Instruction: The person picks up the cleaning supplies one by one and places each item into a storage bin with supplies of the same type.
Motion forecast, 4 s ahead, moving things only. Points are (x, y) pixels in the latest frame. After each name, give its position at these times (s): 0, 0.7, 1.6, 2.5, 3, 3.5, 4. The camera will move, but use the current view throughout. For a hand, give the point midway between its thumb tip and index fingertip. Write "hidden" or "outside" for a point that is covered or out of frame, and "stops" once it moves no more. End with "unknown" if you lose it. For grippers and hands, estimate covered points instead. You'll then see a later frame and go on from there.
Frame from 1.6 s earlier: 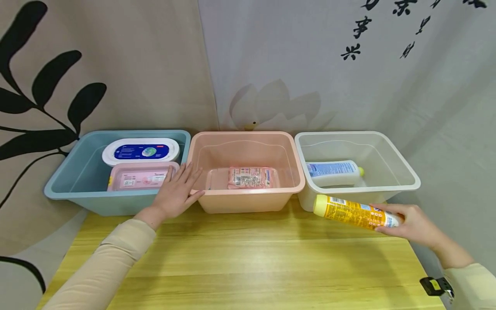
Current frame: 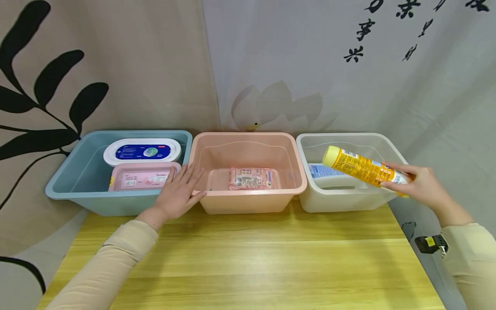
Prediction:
yellow dish soap bottle: (365, 169) (351, 159) (332, 164) (330, 162) (329, 157) stops
right hand: (376, 174) (361, 163) (338, 164) (334, 161) (336, 146) (342, 149) (349, 155)

